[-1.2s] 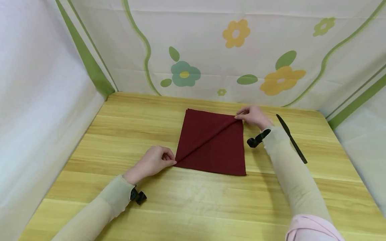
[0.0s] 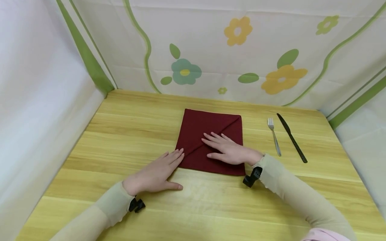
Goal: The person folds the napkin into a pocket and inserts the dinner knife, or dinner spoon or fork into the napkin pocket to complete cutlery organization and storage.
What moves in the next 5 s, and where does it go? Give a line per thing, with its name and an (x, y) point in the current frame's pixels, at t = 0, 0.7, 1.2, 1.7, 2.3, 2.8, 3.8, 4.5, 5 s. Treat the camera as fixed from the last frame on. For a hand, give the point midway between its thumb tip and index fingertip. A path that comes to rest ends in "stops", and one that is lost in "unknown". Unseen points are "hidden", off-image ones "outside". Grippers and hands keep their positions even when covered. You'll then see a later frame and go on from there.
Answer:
dark red cloth napkin: (210, 142) (211, 142) (210, 142) (210, 141) (210, 141) (210, 141) (211, 140) (206, 137) (192, 135)
left hand: (183, 172) (178, 175) (176, 157) (177, 113) (186, 113) (186, 111) (186, 111) (179, 107) (166, 104)
right hand: (206, 147) (232, 123) (230, 124) (200, 145) (172, 165) (171, 166) (175, 166) (179, 164) (167, 167)

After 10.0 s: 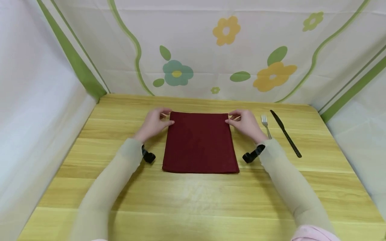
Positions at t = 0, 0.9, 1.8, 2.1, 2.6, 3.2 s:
left hand: (172, 117) (169, 172) (172, 157) (172, 125) (173, 114) (175, 115)
right hand: (227, 118) (233, 162) (236, 169) (235, 168) stops

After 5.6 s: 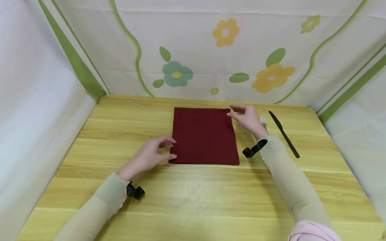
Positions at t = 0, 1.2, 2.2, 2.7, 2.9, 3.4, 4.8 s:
left hand: (175, 152) (173, 161) (176, 160) (175, 153) (175, 149) (175, 144) (175, 143)
right hand: (229, 110) (231, 162) (232, 165) (227, 164) (227, 161) (231, 154) (237, 145)

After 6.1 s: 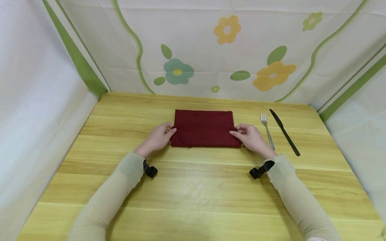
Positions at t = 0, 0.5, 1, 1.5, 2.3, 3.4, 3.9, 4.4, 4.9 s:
left hand: (175, 130) (175, 130) (176, 128) (175, 124) (176, 129) (182, 140) (183, 147) (183, 149) (187, 148)
right hand: (233, 134) (232, 132) (232, 131) (233, 129) (234, 132) (232, 129) (230, 138) (232, 142) (223, 147)

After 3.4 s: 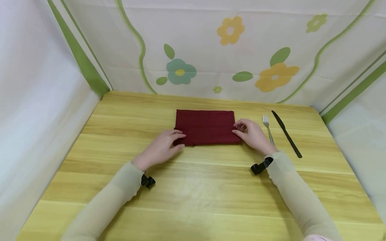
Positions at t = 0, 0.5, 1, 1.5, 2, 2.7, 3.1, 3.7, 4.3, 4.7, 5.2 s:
dark red cloth napkin: (206, 128) (206, 128) (207, 129) (207, 130) (207, 132) (208, 132) (208, 132) (208, 133) (211, 137) (210, 133) (210, 125)
left hand: (184, 140) (185, 147) (185, 149) (188, 148) unknown
right hand: (234, 130) (232, 139) (233, 143) (225, 148) (226, 151) (233, 120) (229, 114) (229, 116) (231, 120) (232, 118) (235, 112)

